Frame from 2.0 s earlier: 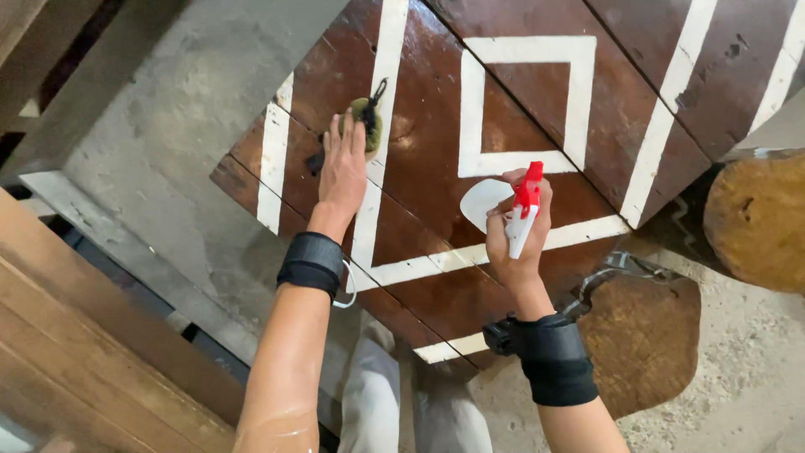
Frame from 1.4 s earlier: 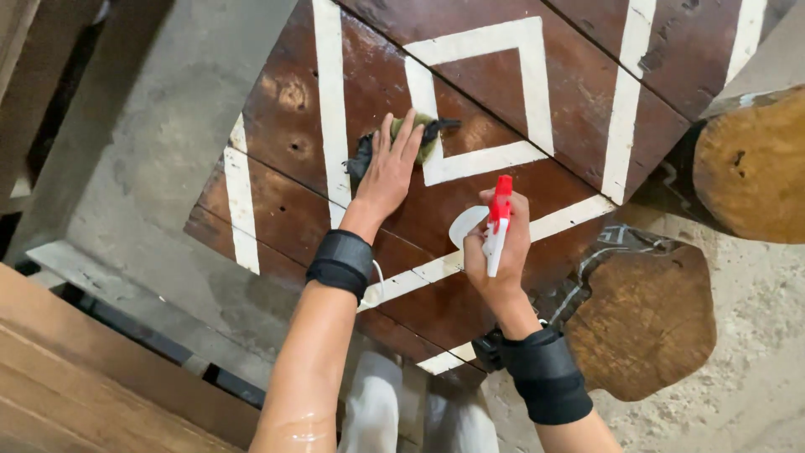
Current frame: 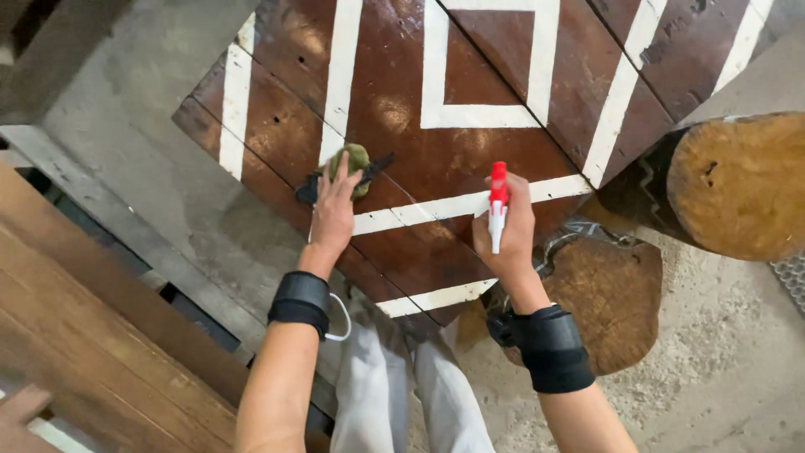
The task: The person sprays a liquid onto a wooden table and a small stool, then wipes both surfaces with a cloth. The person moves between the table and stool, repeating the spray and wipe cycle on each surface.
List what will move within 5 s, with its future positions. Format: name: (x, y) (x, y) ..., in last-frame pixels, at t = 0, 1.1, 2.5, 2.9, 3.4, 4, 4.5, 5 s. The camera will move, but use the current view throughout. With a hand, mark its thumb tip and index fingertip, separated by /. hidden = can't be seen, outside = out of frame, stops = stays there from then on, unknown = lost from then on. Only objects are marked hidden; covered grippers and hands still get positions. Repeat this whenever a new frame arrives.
white spray bottle with red nozzle: (496, 211) outside outside outside hidden hidden hidden hidden
olive green cloth: (347, 172) outside hidden hidden hidden hidden hidden hidden
left hand: (346, 196)/(361, 171) outside outside unknown
right hand: (488, 211)/(496, 179) outside unknown

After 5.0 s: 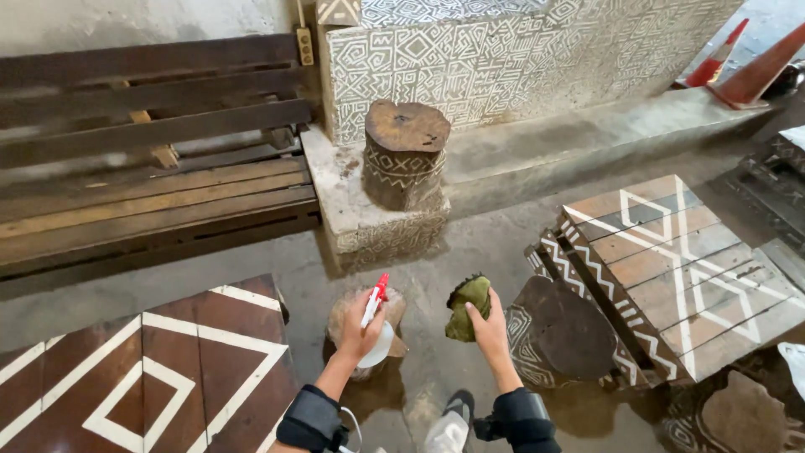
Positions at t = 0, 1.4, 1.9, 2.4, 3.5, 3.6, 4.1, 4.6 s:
white spray bottle with red nozzle: (374, 331) (437, 135) (433, 131) (434, 127) (414, 124) (415, 123) (425, 127) (401, 136)
olive green cloth: (467, 308) (470, 113) (454, 99) (435, 98) (389, 112) (397, 118) (425, 110) (402, 123)
left hand: (378, 311)/(383, 297) (437, 126)/(435, 116) (431, 121)/(425, 113) (428, 119)/(424, 117) (411, 119)/(402, 115) (412, 118)/(403, 113) (420, 120)/(414, 117) (395, 129)/(391, 126)
right hand: (468, 304)/(486, 285) (471, 111)/(473, 99) (455, 96)/(452, 87) (436, 95)/(428, 88) (403, 124)/(389, 114) (412, 128)/(397, 120) (437, 114)/(425, 106) (402, 116)/(399, 107)

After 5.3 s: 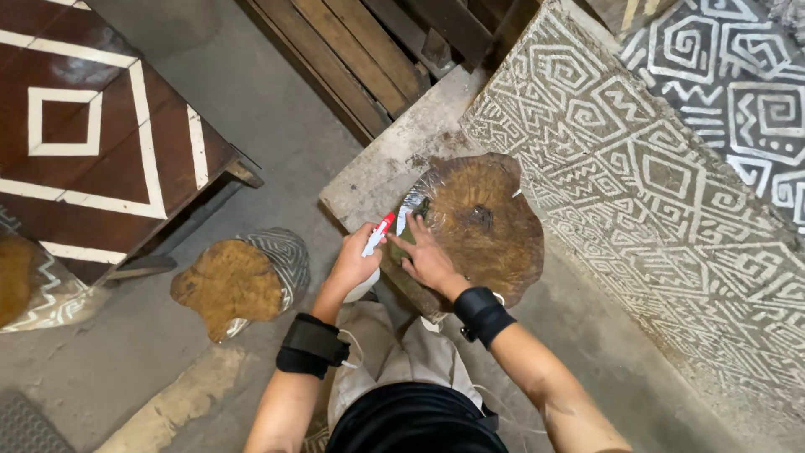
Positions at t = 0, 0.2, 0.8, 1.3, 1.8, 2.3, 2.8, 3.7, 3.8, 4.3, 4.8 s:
white spray bottle with red nozzle: (369, 262) (391, 278) (392, 247) (403, 227) (389, 247) (421, 239) (457, 259) (442, 291) (451, 301) (437, 332) (367, 367)
olive green cloth: (413, 224) (427, 263) (431, 201) (491, 169) (414, 181) (501, 173) (515, 245) (504, 193) (514, 215) (512, 264) (416, 292)
left hand: (377, 247)/(382, 232) (398, 262)/(403, 244) (399, 235)/(404, 216) (419, 213)/(422, 200) (398, 234)/(403, 216) (431, 230)/(442, 207) (472, 249)/(472, 238) (454, 280)/(454, 265) (460, 293)/(462, 278) (453, 315)/(456, 307) (379, 353)/(382, 341)
right hand: (403, 263)/(387, 233) (426, 296)/(408, 267) (423, 218)/(425, 185) (489, 167)/(510, 149) (413, 199)/(408, 174) (500, 182)/(511, 160) (507, 265)/(522, 241) (499, 211)/(511, 185) (509, 234)/(520, 208) (503, 284)/(518, 259) (418, 310)/(415, 283)

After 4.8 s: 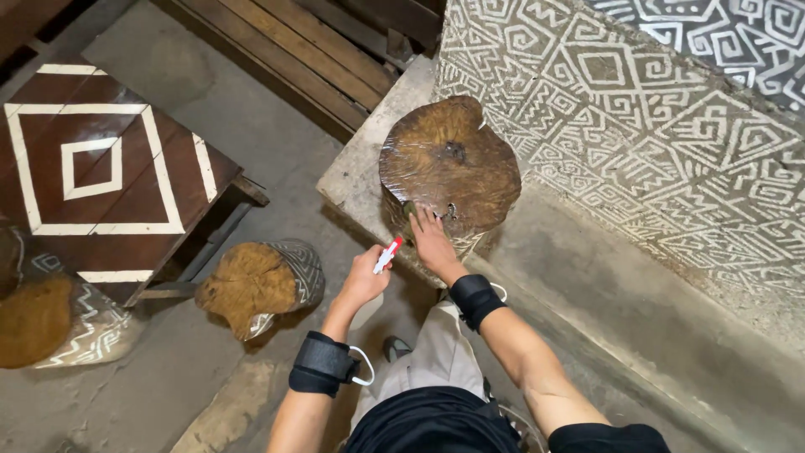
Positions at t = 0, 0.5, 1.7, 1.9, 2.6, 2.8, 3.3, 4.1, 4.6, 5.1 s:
white spray bottle with red nozzle: (376, 281) (384, 272) (442, 185) (432, 175) (342, 178) (347, 171) (349, 209) (419, 257) (438, 259) (397, 234)
olive green cloth: (414, 221) (406, 205) (475, 132) (477, 136) (388, 136) (384, 163) (408, 134) (449, 221) (502, 192) (420, 191)
left hand: (385, 266)/(387, 256) (391, 257)/(393, 249) (449, 175)/(443, 167) (443, 159)/(435, 155) (349, 162)/(348, 152) (357, 158)/(358, 148) (356, 197)/(357, 186) (426, 241)/(426, 229) (446, 239)/(442, 232) (400, 216)/(401, 205)
right hand: (419, 238)/(411, 213) (418, 221)/(405, 197) (481, 147)/(479, 123) (481, 155)/(480, 129) (390, 148)/(389, 122) (401, 178)/(387, 155) (412, 140)/(415, 116) (477, 235)/(455, 212) (508, 203)/(511, 179) (428, 215)/(413, 194)

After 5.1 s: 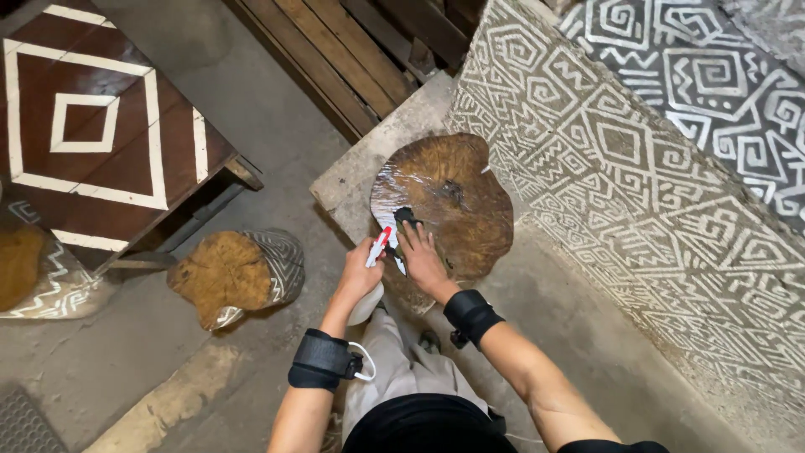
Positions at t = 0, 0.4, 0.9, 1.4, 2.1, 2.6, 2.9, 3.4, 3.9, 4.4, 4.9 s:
white spray bottle with red nozzle: (370, 276) (345, 232) (347, 206) (367, 197) (366, 226) (386, 232) (370, 244) (363, 281) (352, 303) (410, 278) (425, 291)
olive green cloth: (405, 230) (391, 175) (443, 191) (455, 185) (374, 188) (466, 142) (406, 159) (424, 224) (428, 231) (453, 236) (418, 236)
left hand: (377, 257)/(380, 245) (352, 218)/(357, 205) (357, 196)/(364, 183) (381, 182)/(381, 179) (371, 208)/(370, 199) (391, 215)/(389, 201) (380, 225)/(377, 213) (372, 265)/(373, 254) (363, 285)/(364, 275) (418, 264)/(420, 252) (428, 275)/(427, 261)
right hand: (408, 256)/(397, 232) (391, 199)/(385, 173) (435, 209)/(446, 187) (448, 199)/(457, 180) (382, 203)/(369, 182) (468, 158)/(476, 133) (408, 180)/(408, 149) (431, 243)/(430, 215) (428, 250)/(432, 224) (473, 253)/(459, 230) (433, 253)/(420, 236)

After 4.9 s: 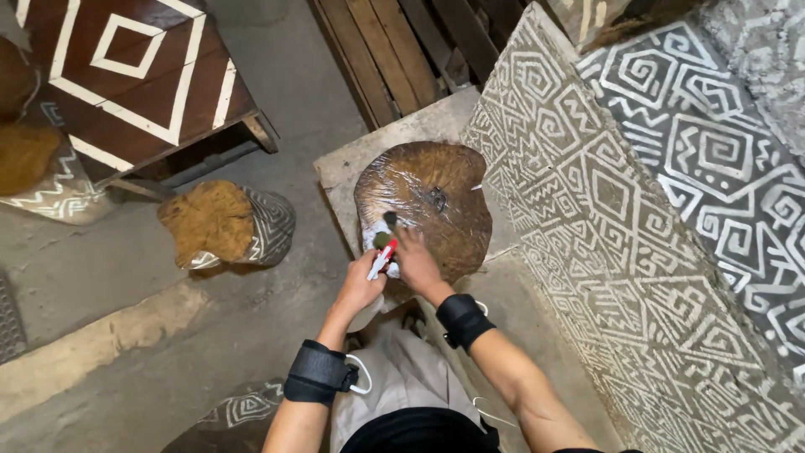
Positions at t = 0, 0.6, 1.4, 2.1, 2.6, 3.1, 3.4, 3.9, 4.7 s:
white spray bottle with red nozzle: (372, 286) (345, 314) (357, 296) (369, 242) (375, 225) (351, 235) (346, 257) (336, 286) (358, 263)
olive green cloth: (389, 233) (456, 236) (442, 250) (418, 172) (454, 165) (378, 170) (385, 209) (453, 240) (470, 203)
left hand: (380, 271)/(383, 257) (353, 300)/(360, 286) (370, 287)/(377, 276) (377, 230)/(378, 213) (382, 211)/(386, 198) (360, 220)/(361, 208) (356, 244)/(361, 233) (347, 275)/(355, 265) (366, 249)/(373, 240)
right hand: (398, 253)/(391, 234) (452, 255)/(460, 234) (455, 269)/(454, 243) (431, 182)/(419, 156) (472, 179)/(465, 149) (375, 192)/(365, 165) (390, 240)/(376, 217) (442, 261)/(451, 239) (470, 220)/(472, 197)

